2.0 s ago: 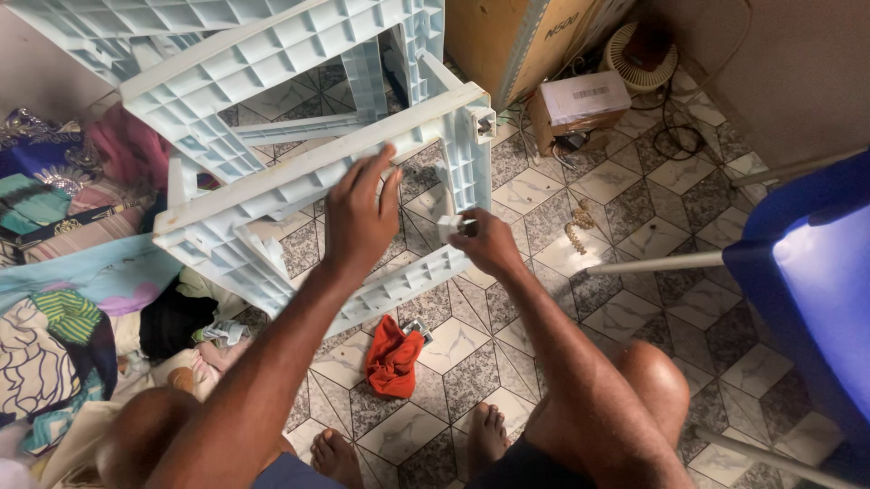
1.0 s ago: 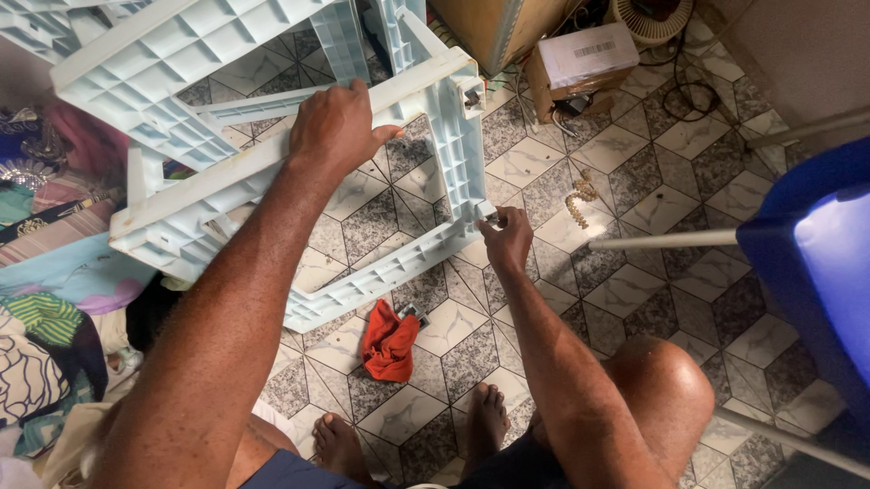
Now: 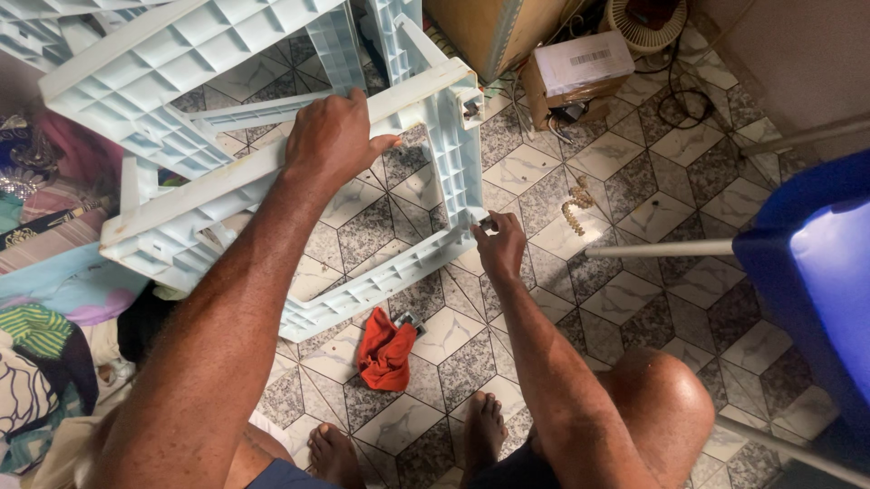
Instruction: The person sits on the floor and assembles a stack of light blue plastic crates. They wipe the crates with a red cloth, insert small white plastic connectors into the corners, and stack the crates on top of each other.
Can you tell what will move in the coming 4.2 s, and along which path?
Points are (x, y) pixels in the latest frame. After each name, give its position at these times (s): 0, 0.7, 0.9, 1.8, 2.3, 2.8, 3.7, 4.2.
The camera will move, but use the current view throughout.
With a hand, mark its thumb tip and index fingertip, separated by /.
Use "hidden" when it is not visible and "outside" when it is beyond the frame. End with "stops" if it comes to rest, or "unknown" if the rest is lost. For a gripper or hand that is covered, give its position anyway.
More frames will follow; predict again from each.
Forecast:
small white plastic connector: (481, 220) (480, 216) (476, 221) (477, 216) (475, 216) (476, 217) (446, 230) (446, 230)
small white plastic connector: (404, 319) (404, 319) (404, 319) (404, 319) (404, 319) (404, 319) (377, 341) (362, 353)
left hand: (395, 146)/(354, 117) (397, 147)/(355, 119) (396, 146)/(355, 117) (394, 144)/(354, 116) (394, 147)/(351, 112) (392, 146)/(349, 111) (337, 167)/(282, 108) (310, 394)/(291, 381)
right hand: (472, 229)/(489, 213) (499, 188)/(476, 194) (494, 184)/(477, 193) (503, 196)/(477, 209) (496, 202)/(478, 211) (492, 194)/(479, 201) (379, 325)/(399, 318) (379, 347)/(380, 327)

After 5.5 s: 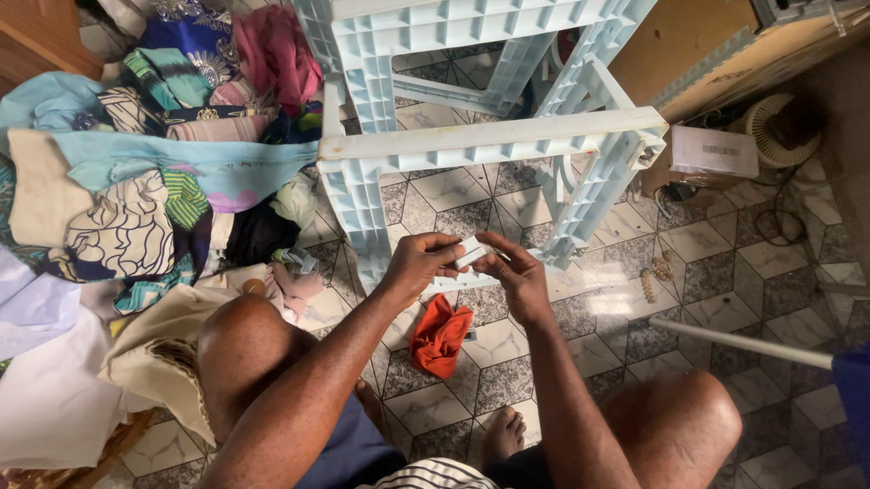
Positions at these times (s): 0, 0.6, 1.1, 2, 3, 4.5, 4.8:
red cloth: (439, 336) (434, 332) (511, 266) (504, 251) (541, 236) (508, 236) (490, 241)
small white plastic connector: (470, 253) (473, 244) (518, 255) (579, 239) (543, 232) (565, 236) (536, 228)
left hand: (460, 249)/(461, 242) (462, 258)/(459, 237) (493, 267)/(480, 251) (502, 241)/(510, 243) (463, 216)/(495, 233) (485, 224)/(509, 248) (475, 226)/(488, 231)
right hand: (487, 261)/(483, 244) (441, 334)/(450, 323) (529, 247)/(529, 235) (528, 233)/(538, 220) (585, 206)/(586, 202) (500, 246)/(533, 222) (495, 265)/(508, 231)

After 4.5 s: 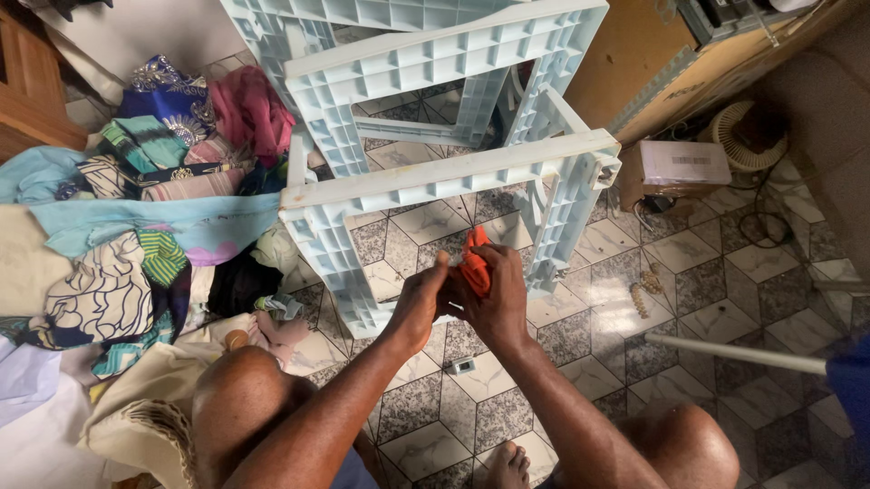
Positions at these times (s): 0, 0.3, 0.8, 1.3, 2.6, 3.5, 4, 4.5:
red cloth: (474, 262) (460, 268) (476, 270) (490, 262) (483, 265) (460, 252) (481, 267) (441, 269)
left hand: (437, 256)/(466, 276) (431, 258)/(446, 261) (434, 259)/(445, 272) (441, 266)/(459, 256) (453, 275)/(447, 247) (456, 289)/(454, 256) (456, 299)/(450, 252) (451, 297)/(438, 269)
right hand: (452, 275)/(479, 250) (452, 294)/(460, 260) (473, 286)/(469, 261) (493, 275)/(485, 245) (489, 261)/(503, 247) (470, 275)/(465, 257) (484, 254)/(485, 246) (449, 312)/(441, 292)

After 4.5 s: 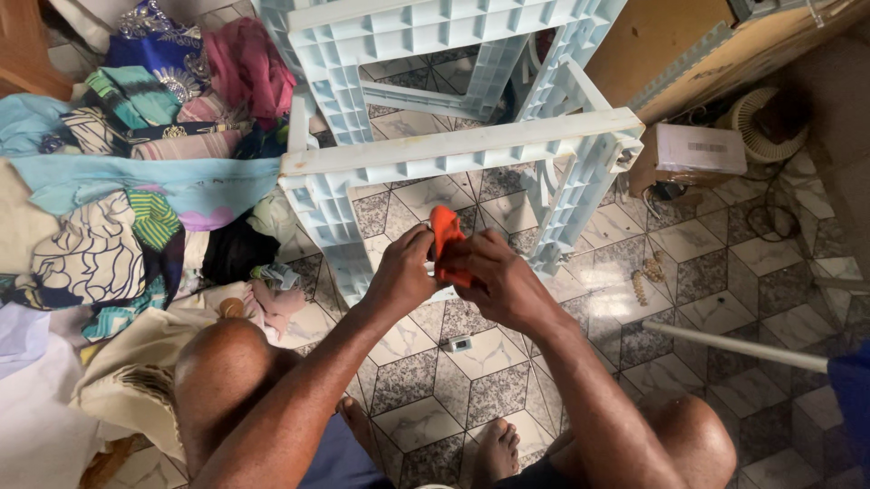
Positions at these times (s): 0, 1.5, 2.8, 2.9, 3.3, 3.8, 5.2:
red cloth: (449, 247) (480, 262) (473, 239) (469, 245) (468, 264) (482, 286) (443, 322)
small white plastic connector: hidden (453, 247) (451, 227) (446, 228) (439, 243) (326, 210) (293, 207)
left hand: (455, 276)/(443, 247) (468, 273)/(449, 232) (442, 239)/(449, 207) (441, 237)/(445, 200) (439, 241)/(447, 225) (336, 218)/(338, 182) (223, 155)/(258, 172)
right hand: (455, 293)/(447, 272) (473, 239)/(474, 239) (462, 243)/(470, 209) (466, 240)/(469, 217) (472, 244)/(467, 241) (470, 274)/(490, 266) (298, 224)/(319, 211)

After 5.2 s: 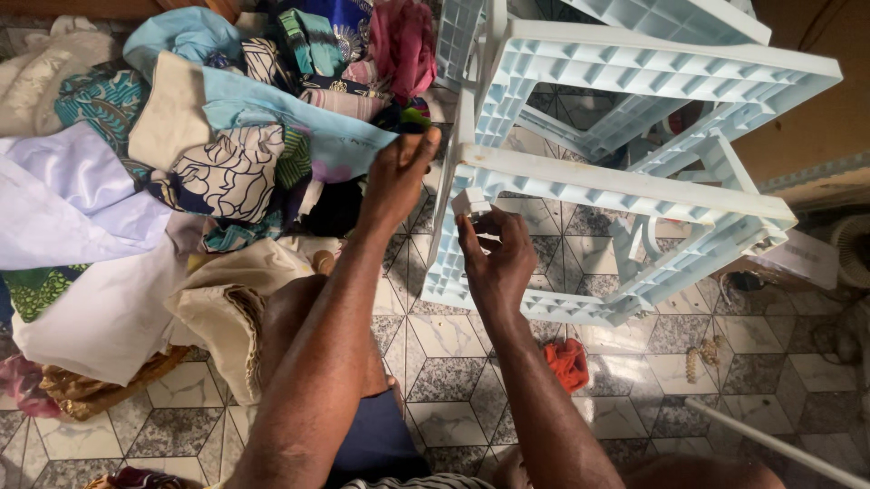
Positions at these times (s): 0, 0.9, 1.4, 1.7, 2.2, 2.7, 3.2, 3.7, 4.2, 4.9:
red cloth: (564, 364) (564, 364) (564, 364) (564, 364) (564, 364) (564, 364) (564, 364) (564, 364) (578, 390) (617, 337)
small white plastic connector: (470, 204) (466, 186) (468, 182) (470, 176) (467, 182) (462, 198) stops
small white plastic connector: (508, 367) (508, 367) (508, 367) (508, 367) (508, 367) (508, 367) (508, 367) (496, 360) (502, 316) (512, 279)
left hand: (432, 132)/(435, 155) (467, 147)/(442, 146) (449, 135)/(435, 145) (431, 142)/(433, 140) (427, 147)/(439, 151) (420, 144)/(433, 164) (403, 233)/(393, 239) (455, 326)/(449, 329) (506, 306)/(503, 307) (504, 257)/(513, 272)
right hand: (461, 219)/(480, 214) (450, 203)/(477, 204) (472, 204)/(511, 190) (475, 215)/(521, 132) (466, 205)/(510, 153) (503, 204)/(551, 163) (545, 349)/(542, 349) (487, 370)/(499, 355) (538, 338)/(536, 334) (569, 315)/(578, 306)

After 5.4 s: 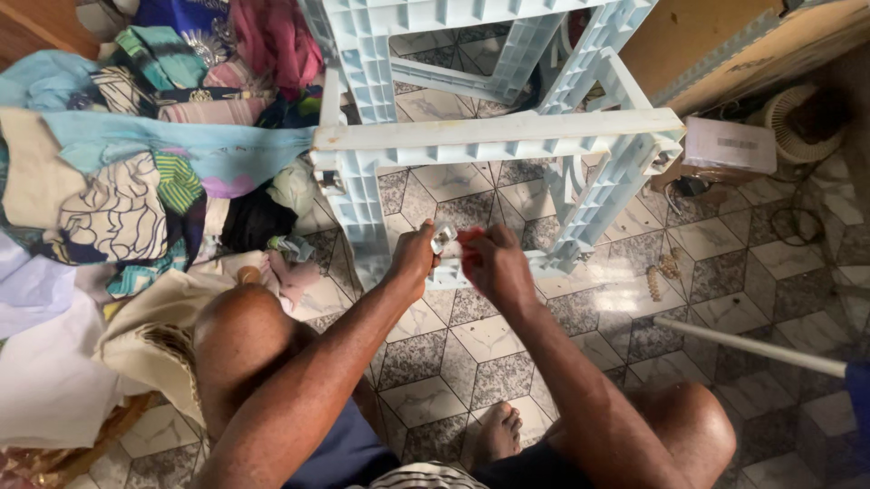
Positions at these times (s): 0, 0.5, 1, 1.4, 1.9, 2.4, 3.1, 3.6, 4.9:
red cloth: (472, 250) (503, 224) (474, 227) (485, 222) (520, 223) (517, 205) (469, 241) (483, 232) (479, 220)
small white plastic connector: (443, 238) (439, 236) (439, 234) (446, 235) (447, 229) (460, 235) (454, 222) (462, 226) hidden
left hand: (427, 224)/(442, 246) (423, 222)/(437, 245) (426, 222)/(437, 247) (435, 220)/(447, 247) (441, 224)/(442, 233) (453, 233)/(450, 242) (448, 220)/(448, 224) (460, 227)/(466, 222) (476, 259)/(437, 174)
right hand: (469, 252)/(462, 238) (478, 249)/(488, 234) (462, 252)/(474, 236) (489, 235)/(502, 219) (525, 221)/(537, 204) (523, 208)/(524, 184) (466, 263)/(467, 242) (487, 238)/(489, 219) (488, 250)/(477, 242)

